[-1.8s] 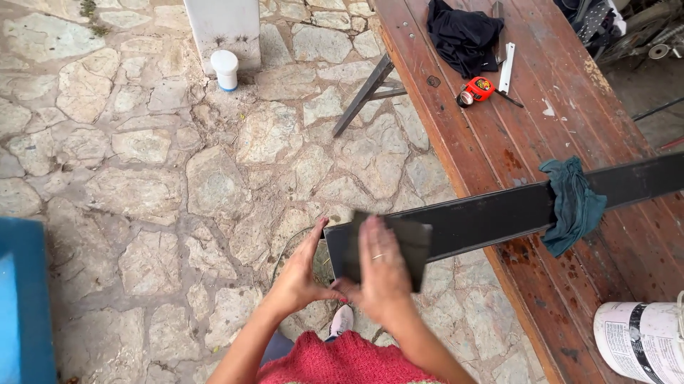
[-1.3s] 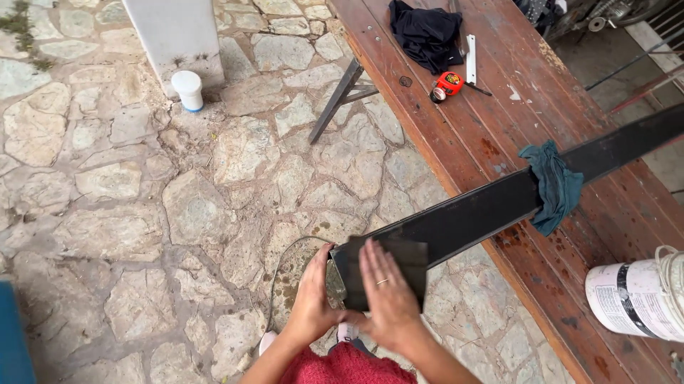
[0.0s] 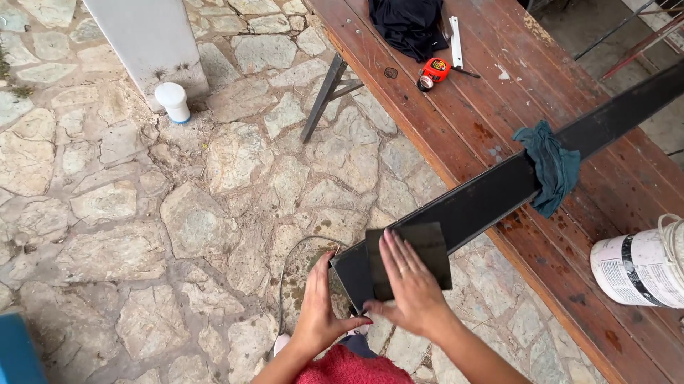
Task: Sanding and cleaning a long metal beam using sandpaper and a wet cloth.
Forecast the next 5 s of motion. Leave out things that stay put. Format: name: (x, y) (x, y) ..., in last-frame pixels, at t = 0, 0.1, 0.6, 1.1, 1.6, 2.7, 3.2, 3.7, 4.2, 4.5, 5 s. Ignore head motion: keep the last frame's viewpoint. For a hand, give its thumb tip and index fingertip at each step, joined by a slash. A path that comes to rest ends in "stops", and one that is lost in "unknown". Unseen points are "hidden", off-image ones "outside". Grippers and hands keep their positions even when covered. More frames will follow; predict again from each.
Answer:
dark sandpaper sheet: (408, 261) (401, 249) (385, 286) (448, 250) (394, 263) (396, 268) (435, 267) (461, 217) (394, 265) (413, 241) (425, 256)
left hand: (369, 319)/(327, 252) (366, 315)/(326, 248) (362, 312)/(326, 250) (369, 318)/(325, 249) (356, 312)/(321, 249) (352, 310)/(322, 245) (370, 316)/(326, 250) (367, 311)/(324, 246) (349, 307)/(318, 246) (360, 309)/(320, 245) (340, 287)/(325, 246)
right hand: (355, 313)/(373, 244) (350, 290)/(373, 226) (346, 366)/(353, 279) (405, 289)/(422, 228) (346, 327)/(365, 249) (350, 337)/(367, 252) (391, 328)/(407, 254) (406, 233)/(439, 187) (344, 332)/(363, 252) (357, 291)/(380, 220) (373, 301)/(397, 240)

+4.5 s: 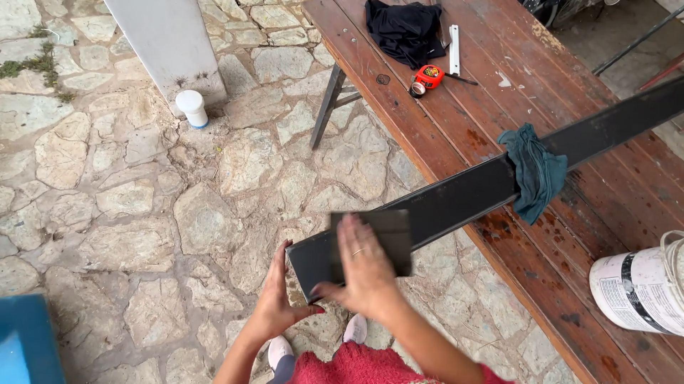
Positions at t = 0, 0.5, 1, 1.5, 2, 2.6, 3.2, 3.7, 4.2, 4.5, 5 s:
dark sandpaper sheet: (370, 244) (374, 259) (407, 234) (340, 279) (395, 257) (493, 198) (424, 240) (463, 214) (422, 240) (408, 248) (370, 251)
teal cloth: (535, 172) (535, 172) (535, 172) (535, 172) (535, 172) (535, 172) (535, 172) (535, 172) (535, 172) (534, 163) (556, 159)
left hand: (318, 310)/(282, 243) (285, 283)/(284, 244) (315, 316)/(284, 241) (305, 314)/(283, 243) (312, 312)/(284, 241) (313, 311)/(284, 241) (308, 317)/(283, 243) unknown
right hand: (307, 289)/(341, 223) (321, 300)/(344, 240) (348, 253)/(385, 207) (288, 347)/(307, 265) (345, 295)/(370, 237) (448, 185)/(482, 166) (382, 277)/(395, 223) (418, 235)/(433, 193) (401, 276)/(388, 226) (509, 172)/(519, 142) (569, 130)/(586, 113)

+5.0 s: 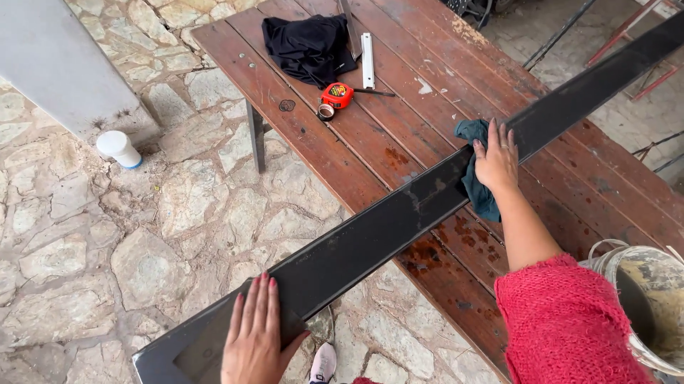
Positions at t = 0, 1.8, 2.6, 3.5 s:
dark sandpaper sheet: (244, 336) outside outside hidden
teal cloth: (481, 169) outside (102, 380) outside
left hand: (313, 337)/(273, 283) outside outside unknown
right hand: (477, 143)/(493, 121) outside outside outside

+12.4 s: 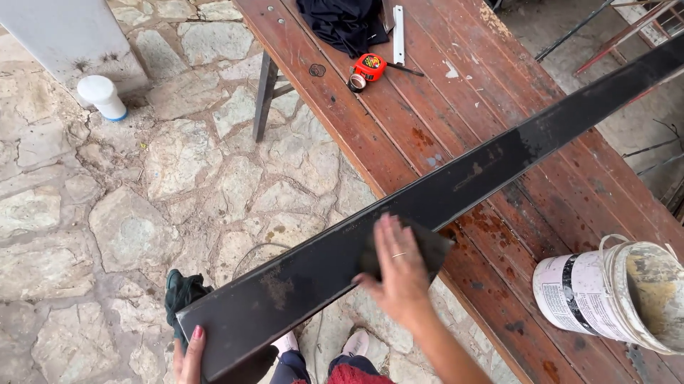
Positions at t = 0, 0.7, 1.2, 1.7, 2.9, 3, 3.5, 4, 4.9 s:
dark sandpaper sheet: (405, 253) (380, 270) (379, 269) (384, 252) (397, 248) (392, 256) (373, 249) (370, 261) (360, 279)
teal cloth: (192, 315) (194, 305) (191, 302) (190, 302) (208, 326) (210, 327) (213, 333) stops
left hand: (220, 353)/(200, 333) (205, 323)/(189, 329) (199, 322)/(184, 330) (205, 329)/(190, 324) (189, 318)/(195, 307) (190, 319)/(196, 309) (198, 310)/(185, 311) (196, 317)/(186, 323) (198, 317)/(185, 321)
right hand: (351, 275)/(378, 223) (336, 305)/(353, 245) (333, 294)/(349, 240) (337, 273)/(355, 222) (364, 290)/(355, 232) (370, 318)/(355, 257) (342, 308)/(330, 246) (354, 311)/(329, 257) (345, 347)/(319, 292)

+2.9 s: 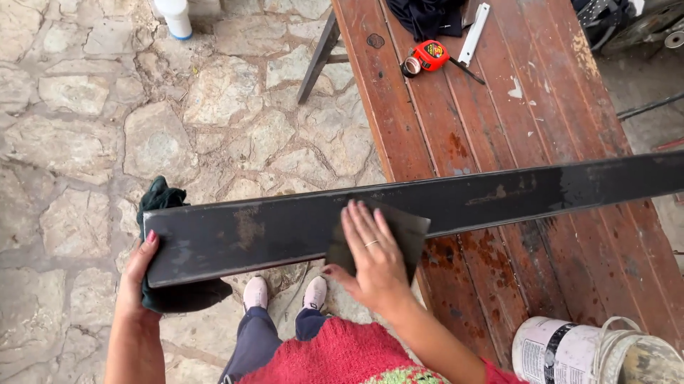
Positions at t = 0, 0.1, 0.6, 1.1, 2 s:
dark sandpaper sheet: (377, 242) (369, 249) (351, 234) (343, 244) (327, 259)
left hand: (154, 235)/(167, 228) (155, 236)/(167, 231) (161, 229)/(156, 228) (158, 235)/(155, 241) (160, 236)/(154, 239)
right hand: (327, 271)/(342, 212) (322, 301)/(332, 236) (298, 280)/(311, 216) (308, 287)/(305, 226) (287, 320)/(283, 256)

